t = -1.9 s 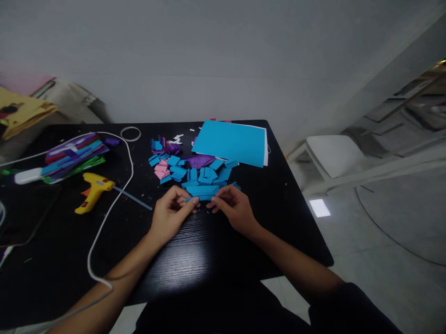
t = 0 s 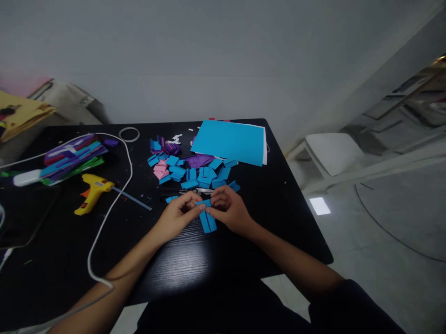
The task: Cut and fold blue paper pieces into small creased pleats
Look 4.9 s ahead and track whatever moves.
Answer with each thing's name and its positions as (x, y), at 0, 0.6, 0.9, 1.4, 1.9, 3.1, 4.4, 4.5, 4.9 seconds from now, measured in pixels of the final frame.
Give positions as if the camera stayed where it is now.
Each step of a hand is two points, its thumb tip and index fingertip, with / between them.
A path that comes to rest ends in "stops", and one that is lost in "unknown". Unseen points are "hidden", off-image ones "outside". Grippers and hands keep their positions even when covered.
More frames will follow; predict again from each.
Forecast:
folded blue paper strip: (207, 216) (206, 202) (206, 204) (205, 202) (208, 205) (205, 189) (205, 201) stops
left hand: (206, 205)/(203, 206) (204, 202)/(199, 198) (204, 202)/(203, 197) (201, 198)/(198, 199) (200, 202)/(198, 206) (206, 202)/(198, 200) (202, 206)/(204, 208) (203, 208)/(202, 212) (205, 204)/(203, 201)
right hand: (205, 210)/(213, 198) (207, 200)/(209, 201) (207, 204)/(206, 203) (210, 198)/(209, 199) (212, 194)/(213, 198) (208, 201)/(214, 196) (207, 203)/(211, 201) stops

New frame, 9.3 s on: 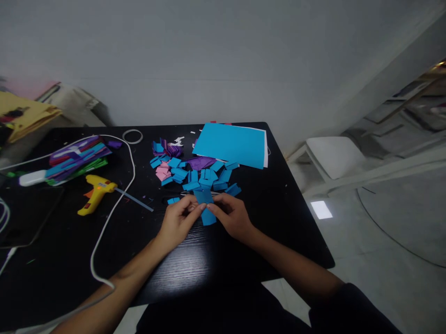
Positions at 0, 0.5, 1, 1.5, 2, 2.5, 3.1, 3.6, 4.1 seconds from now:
folded blue paper strip: (206, 206) (207, 204) (209, 204) (208, 204) (207, 206) (208, 193) (209, 193) (205, 206) (207, 207)
left hand: (205, 205)/(203, 209) (205, 206)/(204, 206) (207, 207)/(204, 207) (203, 205)/(204, 205) (202, 207)/(205, 204) (204, 205)/(201, 205) (204, 203)/(198, 196) (206, 205)/(200, 189) (207, 207)/(203, 206)

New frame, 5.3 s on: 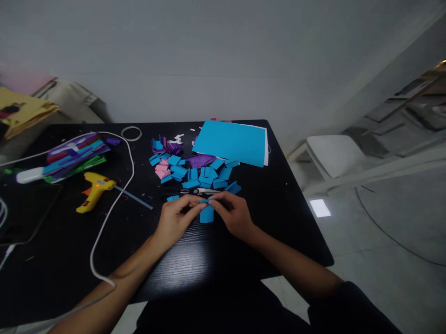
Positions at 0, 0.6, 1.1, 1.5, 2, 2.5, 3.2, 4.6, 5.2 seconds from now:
left hand: (204, 204)/(205, 202) (204, 204)/(206, 203) (203, 205)/(206, 205) (207, 206)/(202, 210) (208, 207)/(206, 214) (205, 204)/(206, 210) (201, 200)/(199, 209) (203, 203)/(200, 211) (205, 204)/(202, 212)
right hand: (210, 202)/(208, 201) (210, 202)/(208, 204) (210, 203)/(208, 205) (213, 198)/(212, 200) (211, 199)/(210, 202) (212, 198)/(211, 203) (209, 203)/(212, 206) stops

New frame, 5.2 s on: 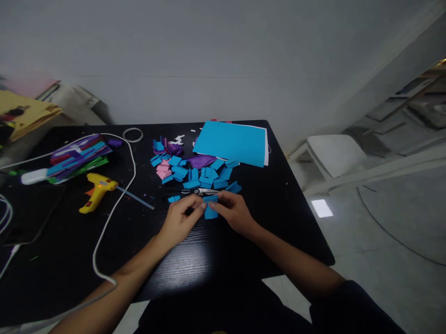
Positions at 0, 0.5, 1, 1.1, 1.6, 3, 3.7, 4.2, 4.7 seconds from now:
folded blue paper strip: (210, 207) (209, 211) (208, 213) (208, 215) (207, 217) (210, 211) (211, 207) (210, 210) (207, 203)
left hand: (205, 204)/(203, 211) (207, 205)/(209, 203) (208, 205)/(208, 206) (208, 206)/(208, 206) (208, 208)/(208, 208) (204, 202)/(203, 206) (202, 196)/(201, 201) (202, 199)/(207, 200) (204, 202)/(205, 202)
right hand: (209, 204)/(214, 208) (207, 207)/(206, 209) (206, 209)/(205, 212) (206, 210)/(205, 213) (206, 212)/(206, 216) (207, 208)/(214, 213) (213, 199)/(207, 191) (208, 204)/(207, 195) (208, 203)/(208, 196)

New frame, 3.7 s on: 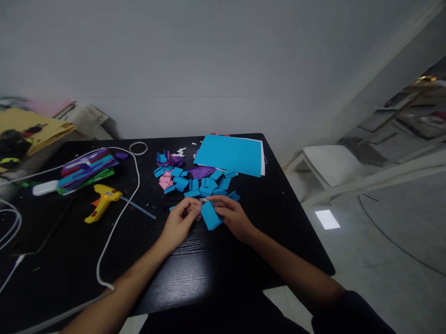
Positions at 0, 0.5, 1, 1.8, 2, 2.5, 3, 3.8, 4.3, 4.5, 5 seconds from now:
folded blue paper strip: (210, 215) (210, 218) (207, 212) (206, 220) (203, 228) (215, 202) (220, 197) (225, 190) stops
black-handled scissors: (199, 199) (199, 199) (199, 199) (199, 199) (199, 199) (199, 199) (194, 200) (192, 193) (187, 190) (177, 189) (195, 201)
small blue paper pleat: (173, 209) (173, 209) (173, 209) (173, 209) (173, 209) (180, 214) (183, 220) (183, 220) (183, 220) (183, 220) hidden
left hand: (202, 205)/(201, 210) (202, 208)/(207, 209) (204, 210)/(205, 211) (204, 214)/(205, 215) (207, 224)/(207, 223) (177, 202)/(184, 198) (182, 208)/(184, 204) (193, 209)/(184, 209) (190, 208)/(179, 205) (187, 213)/(186, 203) (187, 213)/(182, 215)
right hand: (212, 208)/(207, 200) (208, 212)/(207, 204) (207, 212)/(208, 205) (212, 207)/(207, 209) (209, 219)/(203, 221) (215, 203)/(216, 207) (220, 195)/(221, 197) (226, 191)/(225, 196) (232, 186)/(229, 191) stops

